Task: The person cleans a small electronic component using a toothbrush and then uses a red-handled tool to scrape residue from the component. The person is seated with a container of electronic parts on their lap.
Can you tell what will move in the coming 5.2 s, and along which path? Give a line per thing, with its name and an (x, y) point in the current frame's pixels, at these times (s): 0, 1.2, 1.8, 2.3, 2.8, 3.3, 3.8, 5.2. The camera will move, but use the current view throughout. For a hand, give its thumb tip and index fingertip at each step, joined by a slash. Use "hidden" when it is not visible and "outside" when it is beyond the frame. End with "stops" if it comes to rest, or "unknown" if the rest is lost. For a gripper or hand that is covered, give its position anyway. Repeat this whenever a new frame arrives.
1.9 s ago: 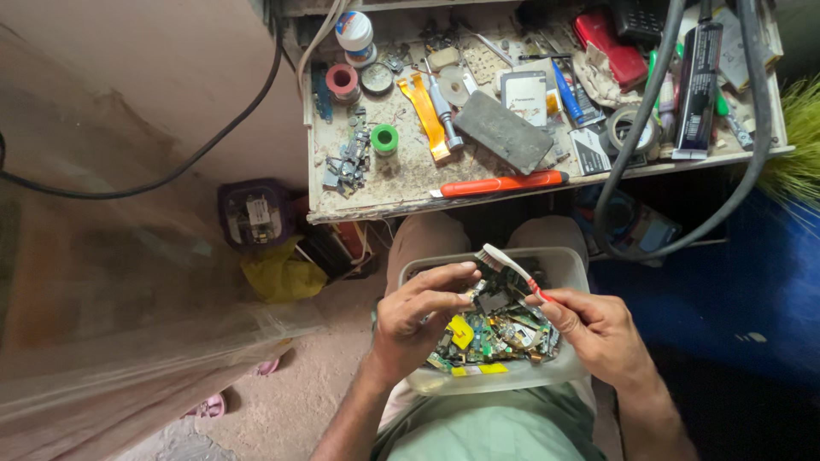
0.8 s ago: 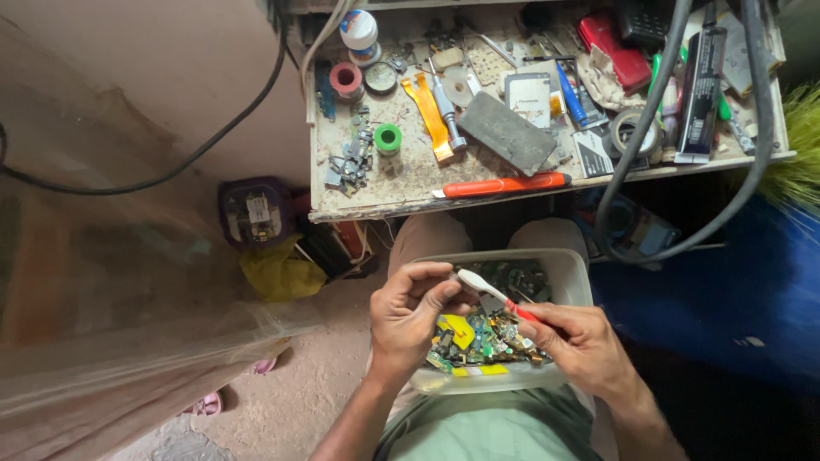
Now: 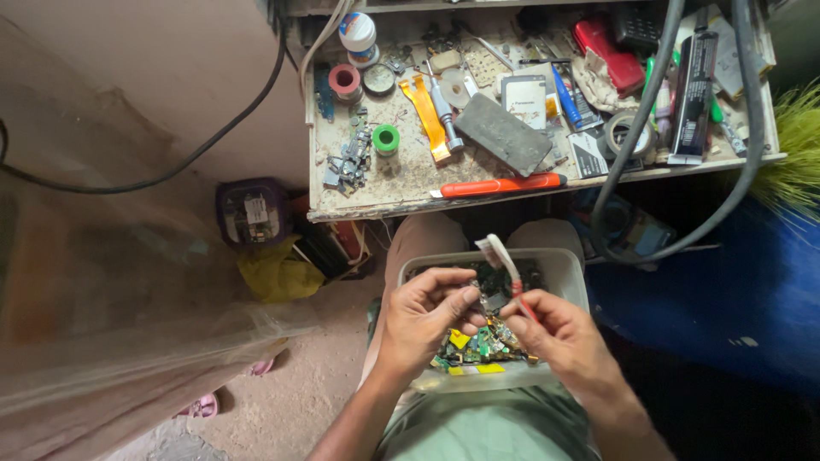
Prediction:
red and white toothbrush: (520, 295) (510, 289) (530, 316) (526, 334) (544, 309) (518, 332) (525, 335) (504, 296)
small circuit board component: (475, 289) (483, 304) (473, 299) (475, 298) (469, 299) (472, 296) (474, 300) (484, 304)
left hand: (469, 292)/(475, 276) (484, 328)/(482, 282) (470, 317)/(477, 277) (465, 316)/(477, 279) (465, 316)/(472, 273) (464, 318)/(473, 277) (466, 322)/(476, 279) (486, 327)/(477, 284)
right hand: (517, 324)/(507, 319) (502, 323)/(498, 324) (537, 334)/(527, 308) (534, 347)/(519, 324) (549, 328)/(533, 306) (528, 350)/(511, 325) (535, 351)/(520, 331) (502, 319)/(490, 326)

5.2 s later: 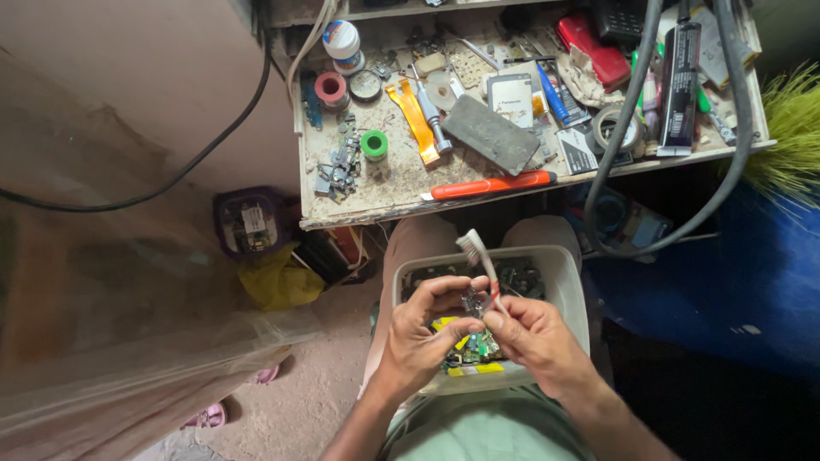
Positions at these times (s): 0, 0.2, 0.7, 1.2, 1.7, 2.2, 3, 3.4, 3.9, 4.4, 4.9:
red and white toothbrush: (496, 293) (512, 278) (518, 303) (505, 320) (517, 282) (521, 279) (522, 279) (524, 280) (523, 281) (525, 285) (503, 298)
small circuit board component: (475, 302) (484, 306) (464, 289) (459, 276) (479, 303) (482, 307) (482, 308) (483, 308) (482, 308) (482, 308) (466, 303)
left hand: (478, 325)/(467, 283) (474, 323)/(467, 301) (462, 307)/(454, 294) (451, 304)/(443, 291) (468, 321)/(463, 308) (473, 326)/(465, 315) (473, 325)/(463, 282) (473, 324)/(466, 283) (473, 323)/(464, 282) (470, 320)/(464, 281) (461, 311)/(454, 288)
right hand: (494, 316)/(483, 323) (507, 304)/(496, 310) (517, 315)/(515, 293) (504, 335)/(499, 312) (501, 304)/(494, 289) (505, 303)/(496, 290) (509, 305)/(498, 292) (509, 305)/(499, 293) (510, 307)/(499, 293) (507, 311)/(499, 297) (488, 326)/(484, 317)

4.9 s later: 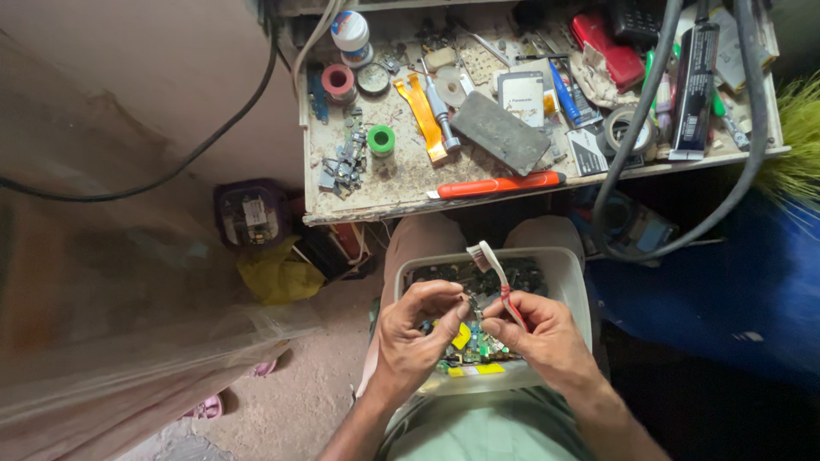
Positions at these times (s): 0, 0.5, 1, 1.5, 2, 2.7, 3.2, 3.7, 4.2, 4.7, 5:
red and white toothbrush: (507, 300) (582, 115) (573, 93) stops
small circuit board component: (470, 305) (413, 186) (408, 178) (413, 173) (414, 178) (414, 178) (415, 181) stops
red-handled scraping knife: (497, 184) (497, 184) (486, 185) (489, 191) (513, 187) (482, 224) (489, 226) stops
left hand: (465, 312)/(458, 289) (404, 182)/(406, 162) (408, 186)/(407, 164) stops
right hand: (491, 327)/(487, 318) (591, 154)/(612, 105) (501, 199)/(497, 169) (493, 193)/(487, 174) (516, 192)/(512, 159) (464, 224)/(461, 197) (478, 230)/(462, 212) (481, 235)/(456, 219) stops

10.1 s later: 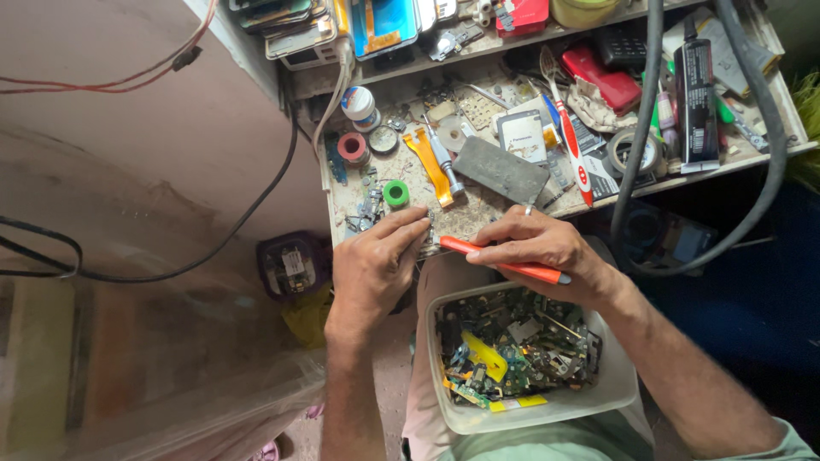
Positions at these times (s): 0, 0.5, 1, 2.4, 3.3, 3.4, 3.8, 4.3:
right hand: (502, 275)/(473, 258) (499, 270)/(471, 254) (501, 270)/(472, 254) (499, 274)/(472, 258) (497, 273)/(472, 255) (496, 270)/(471, 254) (498, 272)/(471, 254) (493, 262)/(485, 242)

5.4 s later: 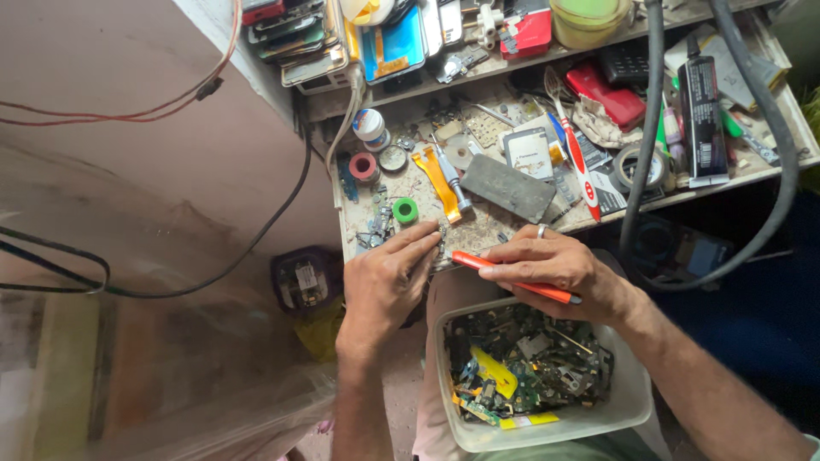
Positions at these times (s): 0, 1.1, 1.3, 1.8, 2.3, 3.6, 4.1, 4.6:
red-handled scraping knife: (512, 277) (512, 274) (512, 274) (527, 260) (525, 257) (510, 265) stops
right hand: (511, 291)/(484, 274) (505, 285)/(483, 271) (504, 283)/(484, 269) (515, 270)/(500, 254) (512, 265)/(498, 249) (507, 278)/(492, 259) stops

